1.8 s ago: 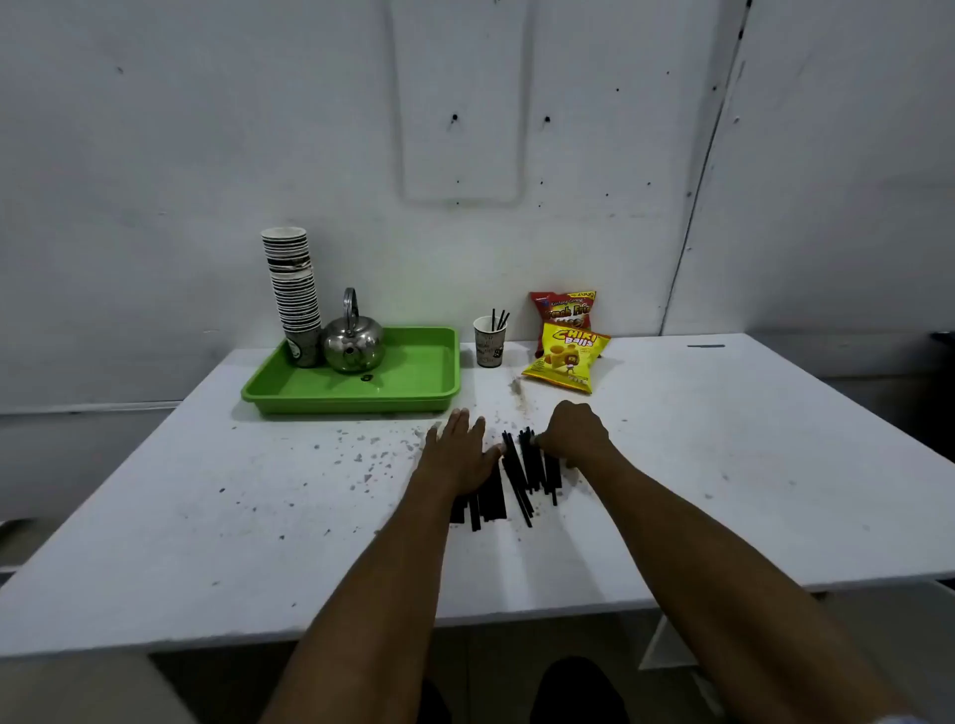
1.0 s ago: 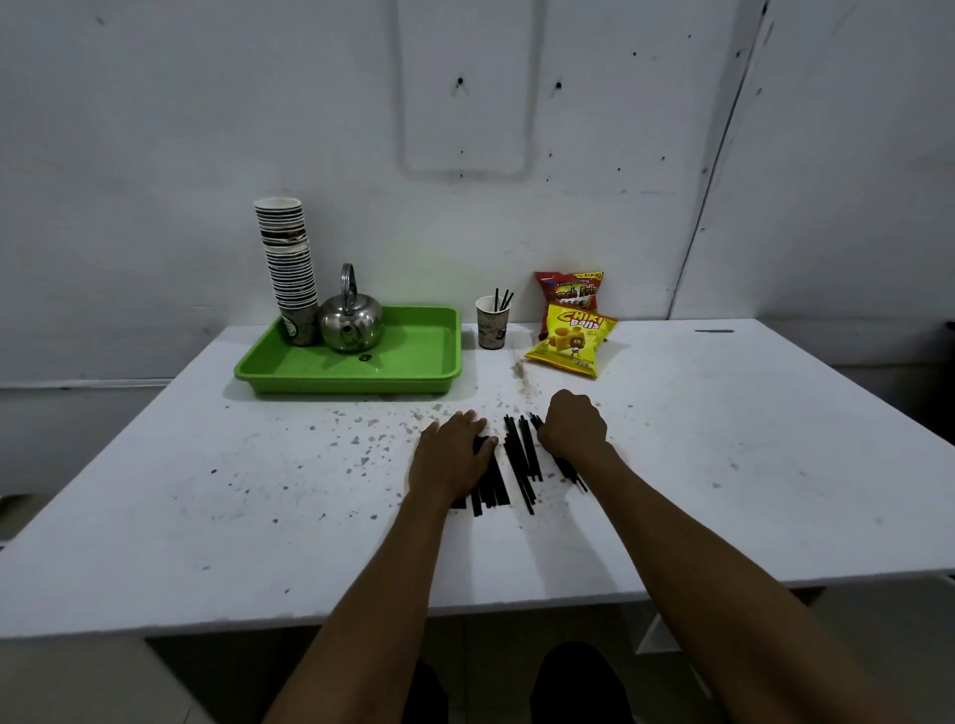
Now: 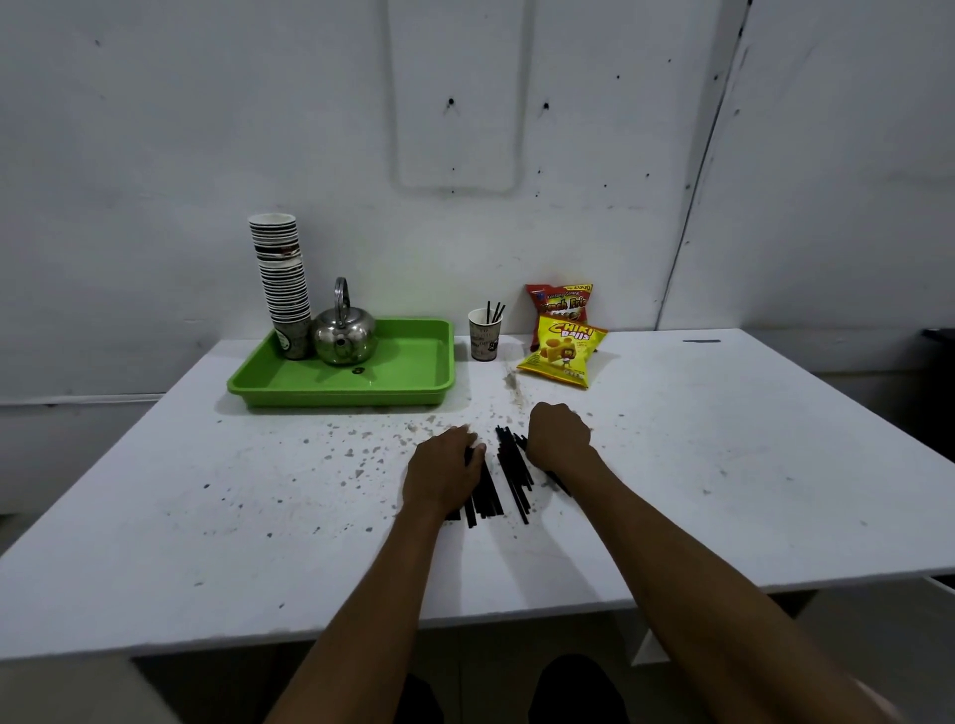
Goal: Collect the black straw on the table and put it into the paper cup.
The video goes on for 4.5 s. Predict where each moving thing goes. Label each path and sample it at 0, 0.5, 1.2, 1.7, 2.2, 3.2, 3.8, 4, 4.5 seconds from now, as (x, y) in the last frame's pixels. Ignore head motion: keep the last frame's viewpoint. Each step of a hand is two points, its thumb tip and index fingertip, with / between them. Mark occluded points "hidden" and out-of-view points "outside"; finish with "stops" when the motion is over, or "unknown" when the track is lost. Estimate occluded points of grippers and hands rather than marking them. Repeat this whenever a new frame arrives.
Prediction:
bunch of black straws: (546, 469) (539, 458) (536, 387) (504, 405) (525, 377) (499, 283) (491, 310) (491, 308) (498, 313)
left hand: (480, 444)/(473, 443) (479, 437)/(470, 453) (441, 392)/(454, 392) (456, 412)/(486, 402) (507, 430)/(499, 409) (501, 328)/(474, 306) (492, 329)/(467, 300) (495, 323)/(464, 308) (503, 379)/(486, 351)
right hand: (543, 443)/(542, 432) (544, 446)/(541, 432) (533, 385)/(533, 382) (497, 409)/(495, 400) (520, 378)/(518, 374) (492, 281)/(501, 276) (485, 307)/(488, 299) (488, 296)/(489, 294) (513, 354)/(509, 349)

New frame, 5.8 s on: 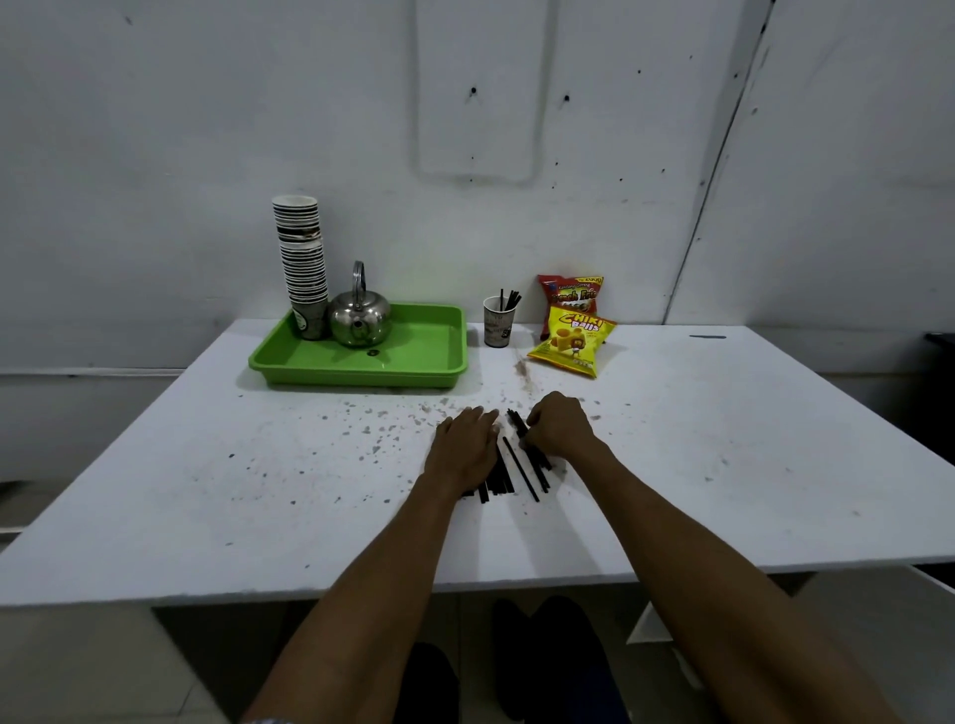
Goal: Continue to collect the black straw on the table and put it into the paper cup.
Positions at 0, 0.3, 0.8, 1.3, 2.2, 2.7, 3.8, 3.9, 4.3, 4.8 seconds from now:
bunch of black straws: (531, 446) (536, 448) (544, 452) (529, 436) (522, 360) (511, 369) (516, 403) (515, 405) (512, 403) (511, 398)
left hand: (492, 427)/(493, 410) (492, 425)/(492, 407) (492, 424)/(490, 406) (492, 425)/(491, 409) (481, 369)/(507, 363) (503, 383)/(514, 383) (535, 361)/(534, 384) (529, 361)/(530, 386) (510, 368)/(528, 370) (506, 359)/(522, 359)
right hand: (514, 444)/(532, 433) (517, 452)/(541, 426) (542, 434)/(548, 417) (539, 432)/(543, 420) (516, 361)/(515, 358) (504, 380)/(508, 369) (518, 409)/(513, 406) (517, 411)/(512, 410) stops

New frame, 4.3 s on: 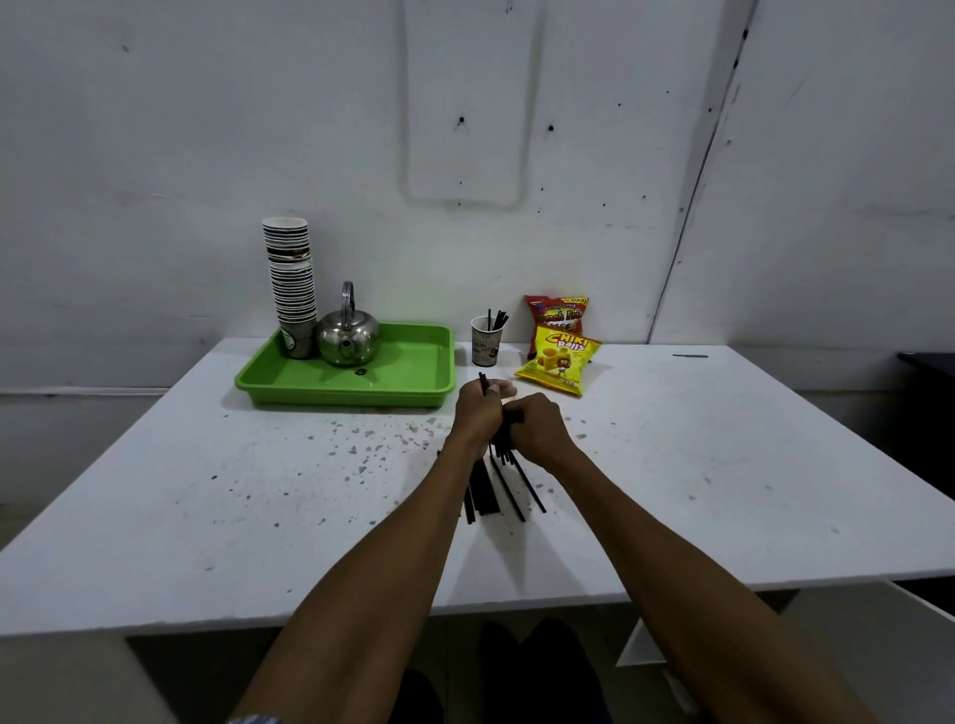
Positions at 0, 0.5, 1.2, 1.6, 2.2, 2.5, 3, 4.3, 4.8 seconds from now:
bunch of black straws: (498, 422) (498, 417) (492, 422) (505, 402) (489, 410) (486, 410) (499, 399) (490, 283) (485, 301)
left hand: (496, 388)/(514, 390) (492, 379)/(508, 379) (468, 355)/(480, 384) (479, 353)/(485, 366) (460, 353)/(471, 372) (468, 346)/(472, 372) (495, 342)/(504, 368) (490, 334)/(478, 298) unknown
right hand: (507, 431)/(496, 431) (509, 430)/(497, 434) (484, 438)/(480, 437) (555, 388)/(530, 393) (520, 401)/(506, 398) (494, 428)/(490, 423) (497, 414)/(495, 404) (484, 292)/(487, 290) (480, 318)/(485, 306)

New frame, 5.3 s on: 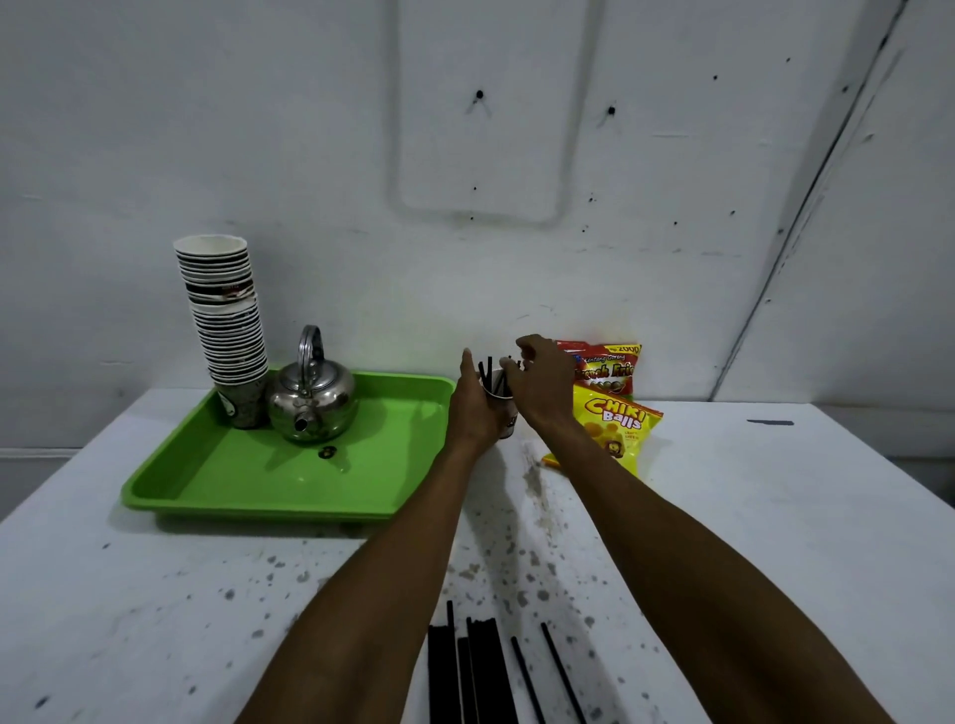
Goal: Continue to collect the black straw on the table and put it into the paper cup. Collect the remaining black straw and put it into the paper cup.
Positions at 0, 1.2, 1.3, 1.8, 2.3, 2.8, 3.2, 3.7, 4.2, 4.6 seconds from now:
bunch of black straws: (491, 673) (491, 673) (491, 673) (511, 667) (528, 665) (534, 671) (523, 661) (507, 657) (553, 645) (552, 572)
left hand: (503, 407)/(480, 353) (428, 622)/(436, 561) (429, 644)/(435, 597) (417, 685)/(427, 644) (417, 688)/(429, 637) (419, 687)/(430, 640) (419, 685)/(430, 662) (422, 680)/(433, 643) (416, 667)/(425, 609) (468, 615)/(470, 567)
right hand: (503, 362)/(516, 347) (551, 681)/(576, 668) (551, 698)/(562, 687) (482, 703)/(537, 703) (516, 700)/(540, 649) (541, 712)/(546, 689) (543, 707)/(543, 667) (539, 723)/(527, 695) (555, 676)/(573, 647) (558, 603)/(552, 607)

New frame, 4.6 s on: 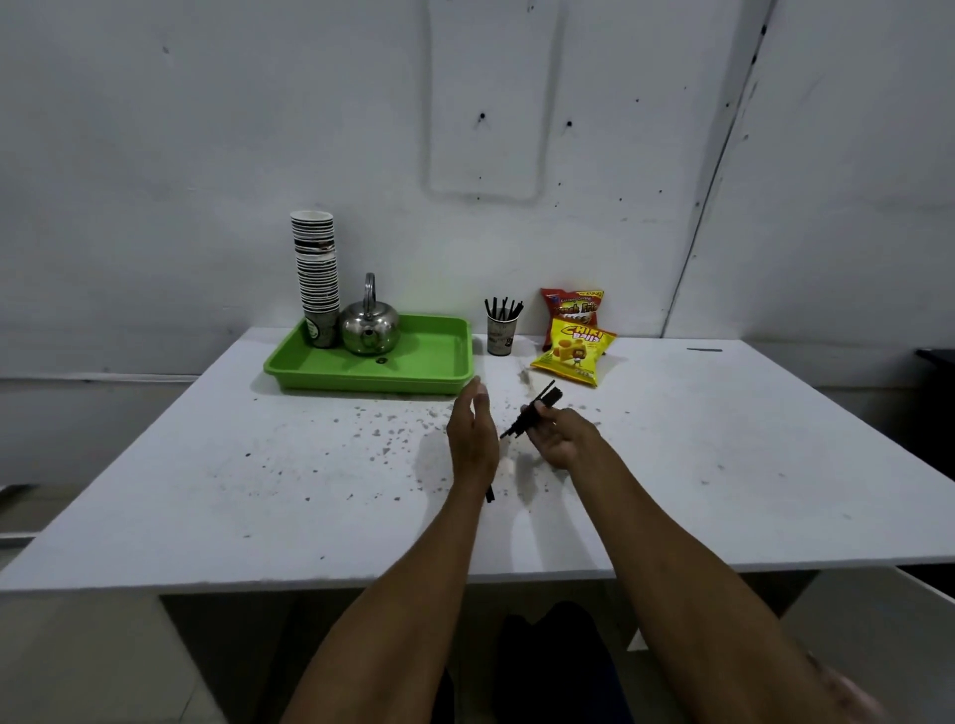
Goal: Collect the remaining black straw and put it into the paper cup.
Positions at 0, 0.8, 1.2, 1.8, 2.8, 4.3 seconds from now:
bunch of black straws: (533, 412) (524, 408) (524, 398) (544, 305) (505, 302) (516, 308)
left hand: (481, 393)/(482, 381) (482, 383)/(482, 377) (458, 372)/(454, 377) (491, 310)/(474, 298) (509, 316)/(476, 284) (506, 346)/(481, 300)
right hand: (533, 410)/(529, 409) (519, 411)/(520, 402) (512, 400)/(510, 388) (536, 308)/(537, 300) (499, 297)/(507, 277) (525, 323)/(511, 314)

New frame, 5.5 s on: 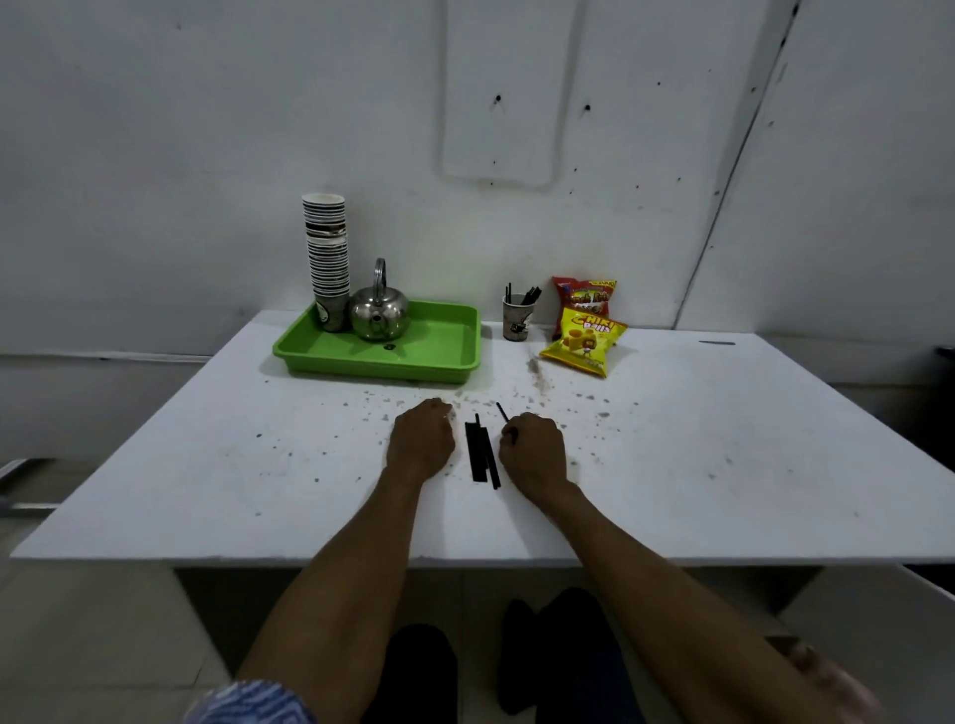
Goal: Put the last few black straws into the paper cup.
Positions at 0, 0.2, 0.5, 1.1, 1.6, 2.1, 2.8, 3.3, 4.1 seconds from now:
bunch of black straws: (480, 452) (480, 452) (475, 437) (478, 439) (480, 439) (489, 423) (514, 411) (557, 341) (520, 280)
left hand: (441, 423)/(447, 411) (438, 435)/(441, 415) (436, 440)/(437, 418) (437, 441)/(438, 417) (439, 450)/(438, 419) (438, 444)/(438, 417) (465, 404)/(469, 392) (506, 375)/(506, 350) (527, 309)/(493, 269)
right hand: (510, 439)/(504, 443) (489, 441)/(492, 436) (464, 453)/(481, 443) (487, 438)/(492, 425) (493, 439)/(493, 427) (499, 436)/(502, 430) (507, 418)/(509, 416) (552, 344)/(553, 345) (514, 277)/(518, 276)

